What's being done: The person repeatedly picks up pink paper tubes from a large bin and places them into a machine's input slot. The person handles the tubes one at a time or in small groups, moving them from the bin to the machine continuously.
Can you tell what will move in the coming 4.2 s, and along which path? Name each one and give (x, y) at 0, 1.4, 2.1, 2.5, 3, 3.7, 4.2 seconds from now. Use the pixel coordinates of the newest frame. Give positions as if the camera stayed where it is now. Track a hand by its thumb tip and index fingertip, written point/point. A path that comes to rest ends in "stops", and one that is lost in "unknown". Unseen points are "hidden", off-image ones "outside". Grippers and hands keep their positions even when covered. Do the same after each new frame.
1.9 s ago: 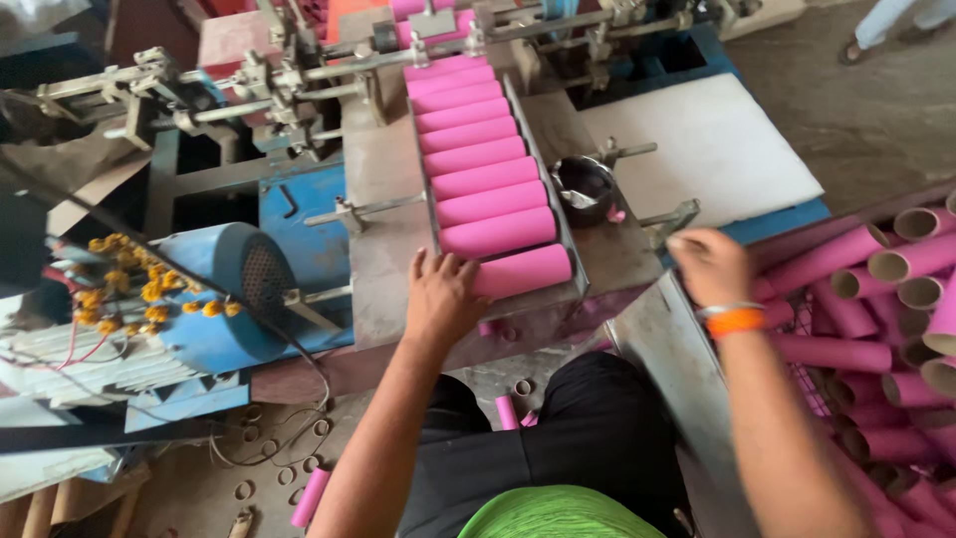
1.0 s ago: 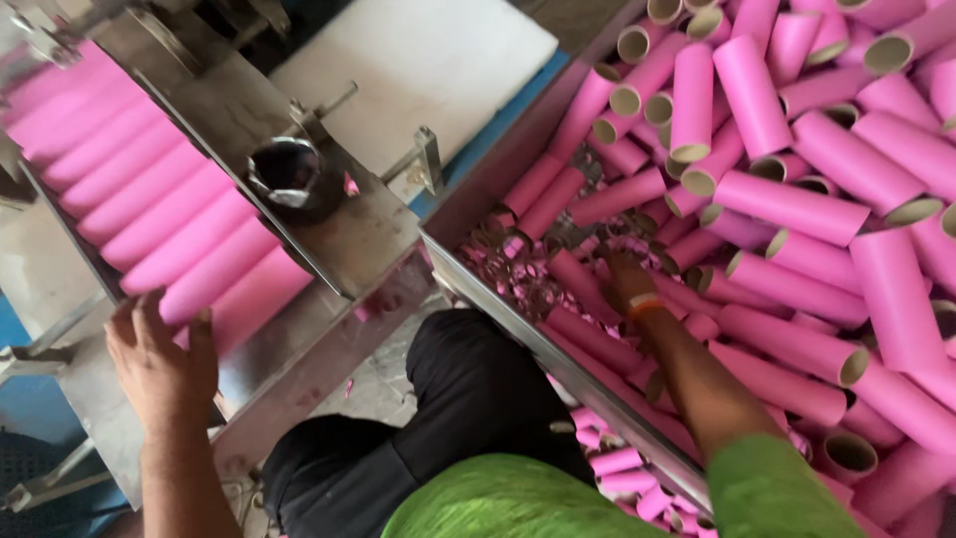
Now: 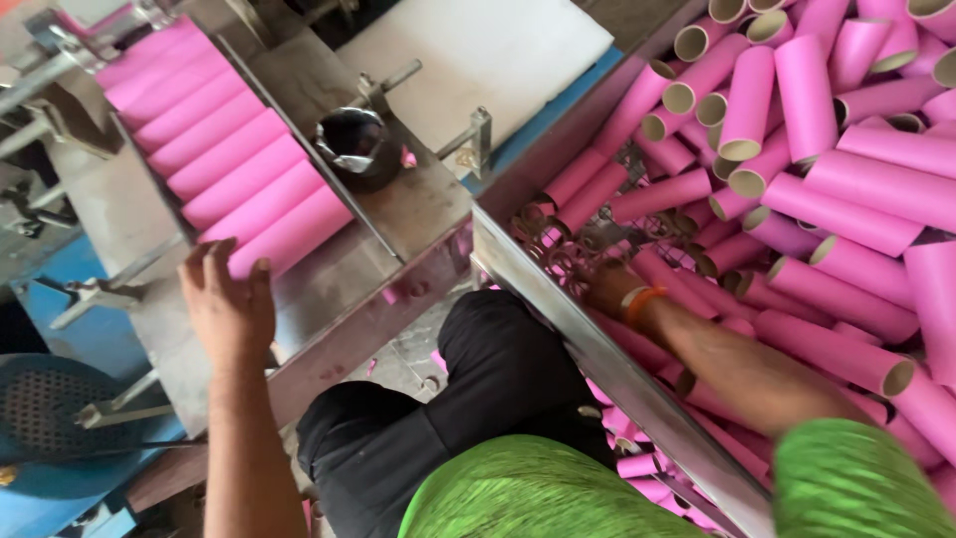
pink paper tube: (291, 235) (267, 191) (267, 191) (267, 191) (267, 191) hidden hidden
pair of pink paper tubes: (657, 299) (318, 241) (275, 231) (290, 222) (299, 220) (265, 190) (265, 190)
pair of pink paper tubes: (881, 167) (881, 167) (936, 154) (796, 220) (535, 181) (308, 259) (319, 243)
left hand: (264, 266)/(233, 243) (319, 275)/(276, 243) (290, 274)/(257, 263) (297, 269)/(263, 259) (294, 273)/(260, 256) (337, 307)/(304, 268) (325, 285)/(297, 261)
right hand: (585, 299)/(572, 284) (650, 263)/(651, 253) outside (835, 222)/(845, 227) (611, 143)/(613, 126) (391, 204)/(404, 194) (828, 280)/(859, 262)

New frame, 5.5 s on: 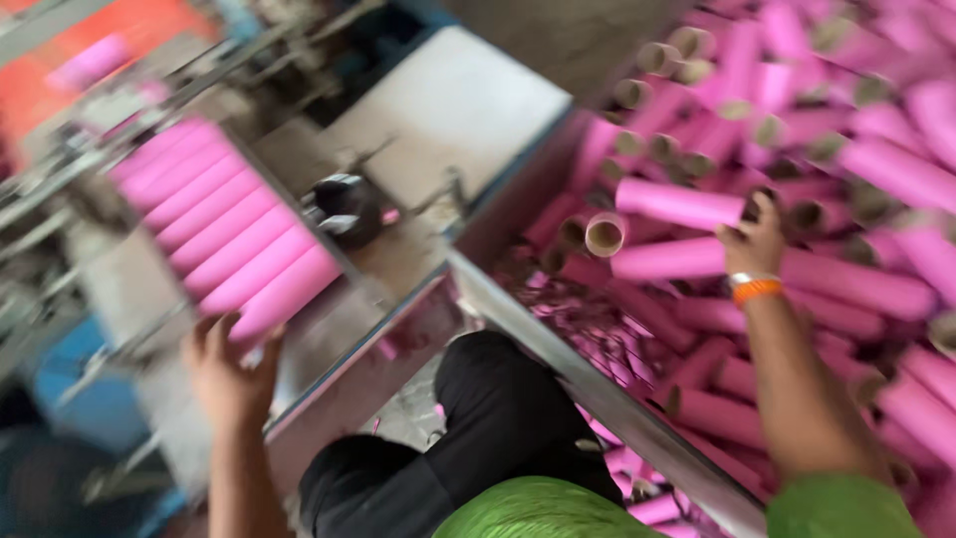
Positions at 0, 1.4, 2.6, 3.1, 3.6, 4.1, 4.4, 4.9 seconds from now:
pair of pink paper tubes: (272, 284) (235, 257) hidden hidden hidden hidden hidden hidden
pair of pink paper tubes: (680, 232) (271, 298) (187, 314) (14, 360) (14, 360) (14, 360) (14, 360) hidden
pink paper tube: hidden hidden (585, 143) (323, 308) (304, 302) (282, 291) (263, 298) (280, 275)
pink paper tube: hidden hidden (597, 196) (360, 340) (351, 183) (297, 187) (305, 222) (313, 306)
left hand: (279, 333)/(237, 319) (304, 341)/(265, 316) (267, 330)/(239, 318) (284, 341)/(251, 325) (273, 334)/(237, 319) (268, 335)/(231, 323) (279, 335)/(211, 314) (318, 341)/(284, 303)
right hand: (715, 224)/(755, 192) (602, 250)/(606, 245) (646, 162)/(653, 149) (356, 277)/(345, 263) (357, 129)/(341, 126) (235, 148)/(219, 153) (278, 147)/(259, 143) (458, 242)/(460, 213)

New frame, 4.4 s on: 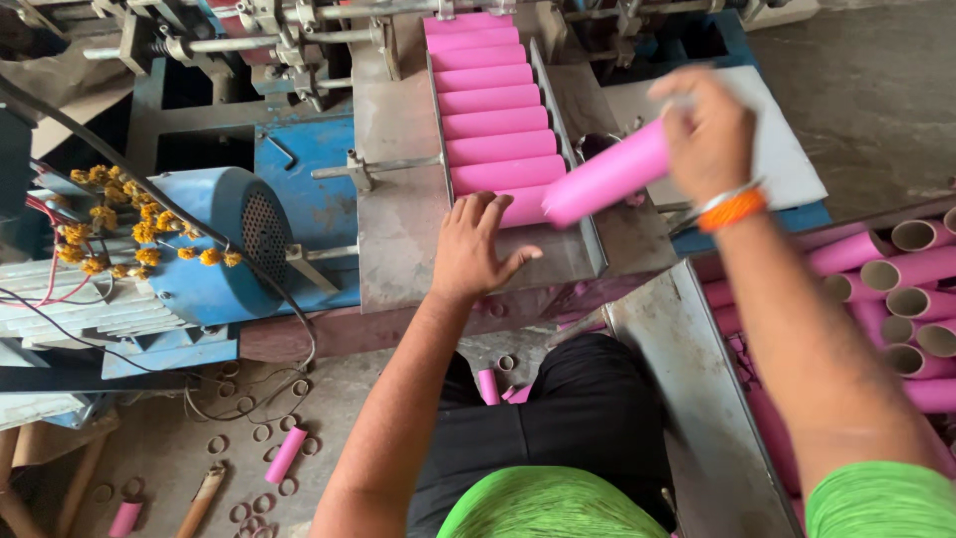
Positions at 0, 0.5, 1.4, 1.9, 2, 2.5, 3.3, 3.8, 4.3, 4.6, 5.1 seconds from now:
pink paper tube: (515, 206) (529, 196) (512, 163) (512, 163) (512, 163) (512, 163) (512, 163) hidden hidden hidden hidden
pink paper tube: (609, 173) (552, 241) (533, 213) (515, 213) (518, 211) (533, 172) (533, 172) (533, 172) hidden hidden hidden
pair of pink paper tubes: hidden hidden outside outside outside (899, 464) (570, 232) (535, 210) (537, 192) (534, 193) (523, 170)
pair of pink paper tubes: hidden hidden hidden hidden hidden (739, 373) (739, 373) (739, 373) (739, 373) (741, 381) (845, 397)
left hand: (539, 249)/(505, 196) (540, 271)/(538, 223) (510, 239)/(502, 210) (496, 232)/(484, 206) (499, 231)/(487, 204) (528, 237)/(517, 205) (560, 287)/(550, 226) (538, 266)/(532, 218) (536, 244)/(524, 216) stops
right hand: (673, 106)/(664, 93) (724, 280)/(747, 259) (823, 476)/(852, 465) outside outside (918, 501)/outside (617, 213)/(628, 194) (838, 373)/(849, 372) (809, 416)/(846, 391) (809, 391)/(814, 378) (922, 396)/(930, 372)

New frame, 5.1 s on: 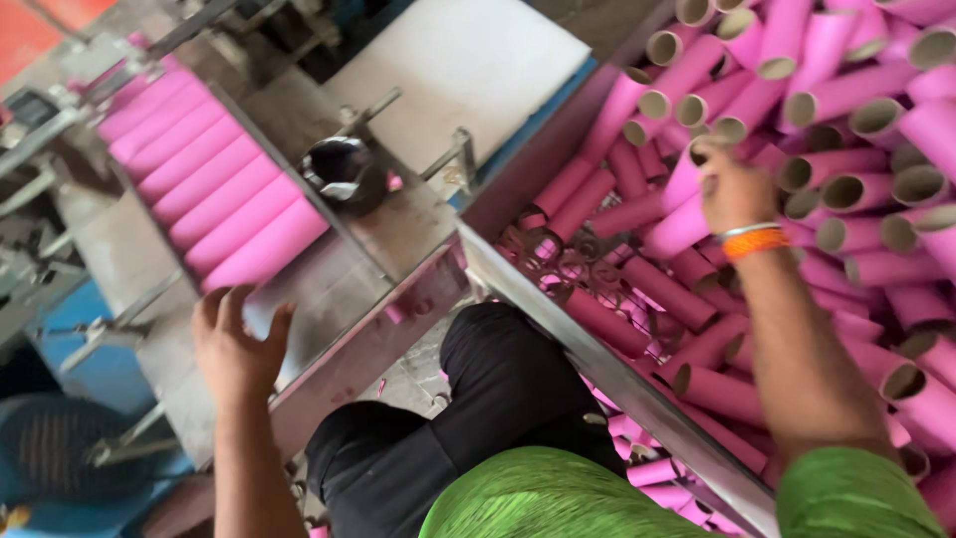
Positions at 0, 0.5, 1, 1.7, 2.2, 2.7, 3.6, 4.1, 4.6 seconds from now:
pair of pink paper tubes: (684, 202) (349, 238) (317, 266) (270, 248) (269, 249) (264, 258) (231, 230) hidden hidden
pair of pink paper tubes: hidden hidden hidden (676, 265) (656, 251) (663, 134) (286, 281) (283, 273) (264, 249)
pair of pink paper tubes: hidden hidden hidden hidden hidden hidden hidden (628, 326) (633, 304)
left hand: (288, 306)/(251, 289) (294, 335)/(231, 302) (313, 326)/(273, 292) (294, 314)/(253, 299) (289, 310)/(245, 288) (257, 319)/(218, 294) (302, 329)/(266, 295) (279, 317)/(240, 297) (276, 311)/(236, 296)
right hand: (709, 177)/(701, 154) (356, 206)/(343, 183) (557, 193)/(563, 172) (692, 294)/(717, 264) (672, 244)/(699, 204) (717, 158)/(738, 102) (613, 180)/(608, 171) (656, 247)/(647, 220) (556, 293)/(549, 285)

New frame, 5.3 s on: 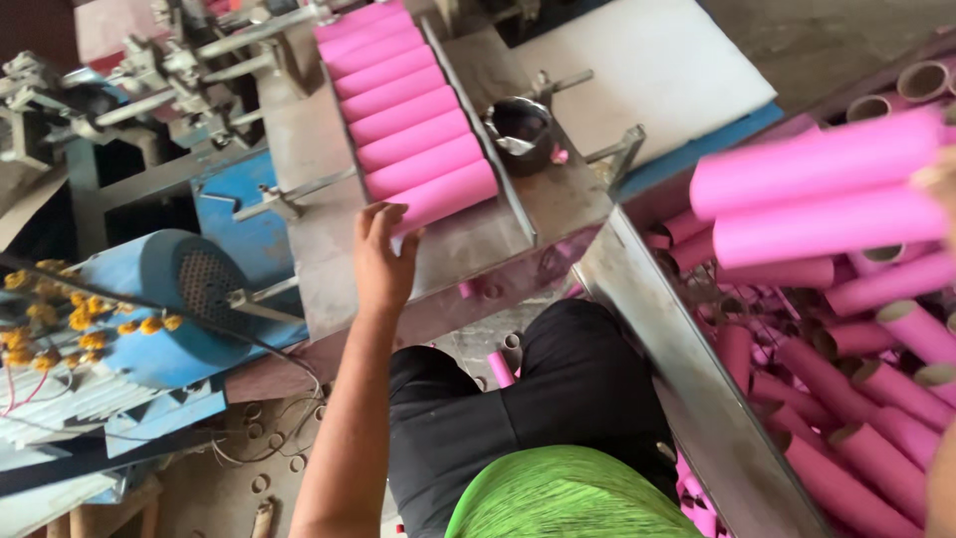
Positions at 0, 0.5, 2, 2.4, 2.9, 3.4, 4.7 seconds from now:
pair of pink paper tubes: (430, 182) (411, 161) hidden hidden hidden hidden hidden
pair of pink paper tubes: (825, 191) (458, 215) (444, 174) (450, 178) (440, 176) (424, 162) hidden
pair of pink paper tubes: hidden hidden (761, 306) (760, 307) (805, 297) (663, 183) (437, 197)
left hand: (418, 231)/(403, 208) (458, 257)/(427, 211) (418, 217)/(396, 202) (430, 219)/(406, 201) (433, 216)/(410, 192) (436, 210)/(426, 203) (432, 232)/(412, 217)
right hand: (845, 199)/(843, 178) (500, 173)/(498, 158) (724, 350)/(729, 317) (797, 298)/(808, 288) (875, 270)/(873, 260) (751, 151)/(775, 110) (934, 386)/outside

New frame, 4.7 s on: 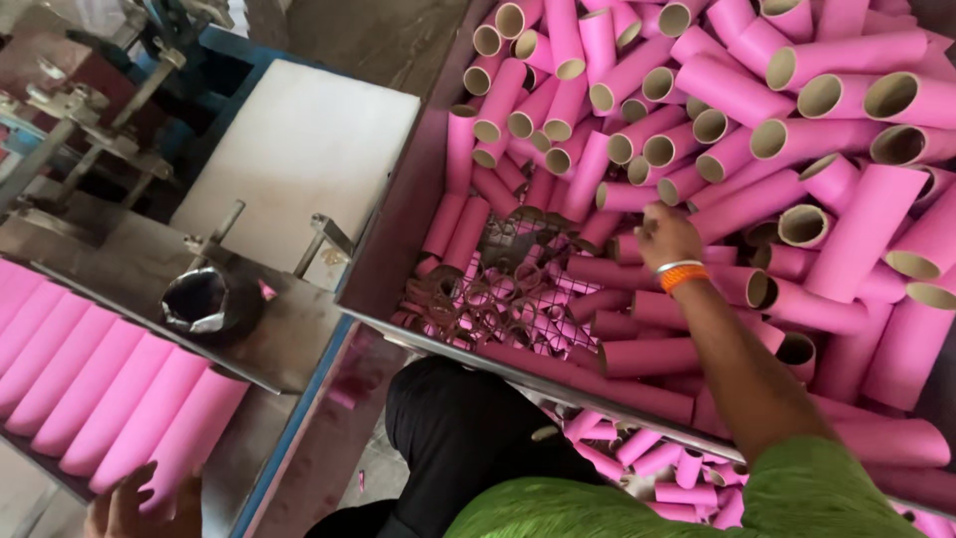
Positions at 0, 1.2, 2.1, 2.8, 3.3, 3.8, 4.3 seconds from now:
pair of pink paper tubes: (172, 429) (132, 425) (71, 434) (71, 434) hidden hidden hidden
pair of pink paper tubes: hidden (623, 168) (214, 409) (186, 420) (162, 396) (168, 391) (146, 403)
pair of pink paper tubes: hidden hidden hidden hidden (501, 255) (489, 260) (464, 267)
left hand: (192, 465)/(155, 474) (178, 472)/(140, 477) (229, 489)/(159, 474) (211, 437)/(137, 421) (205, 430)/(140, 409) (189, 430)/(125, 424) (175, 447)/(112, 450)
right hand: (637, 232)/(647, 209) (637, 225)/(645, 200) (232, 359)/(247, 364) (444, 264)/(443, 252) (564, 248)/(565, 231) (512, 265)/(513, 224) (505, 296)/(489, 293)

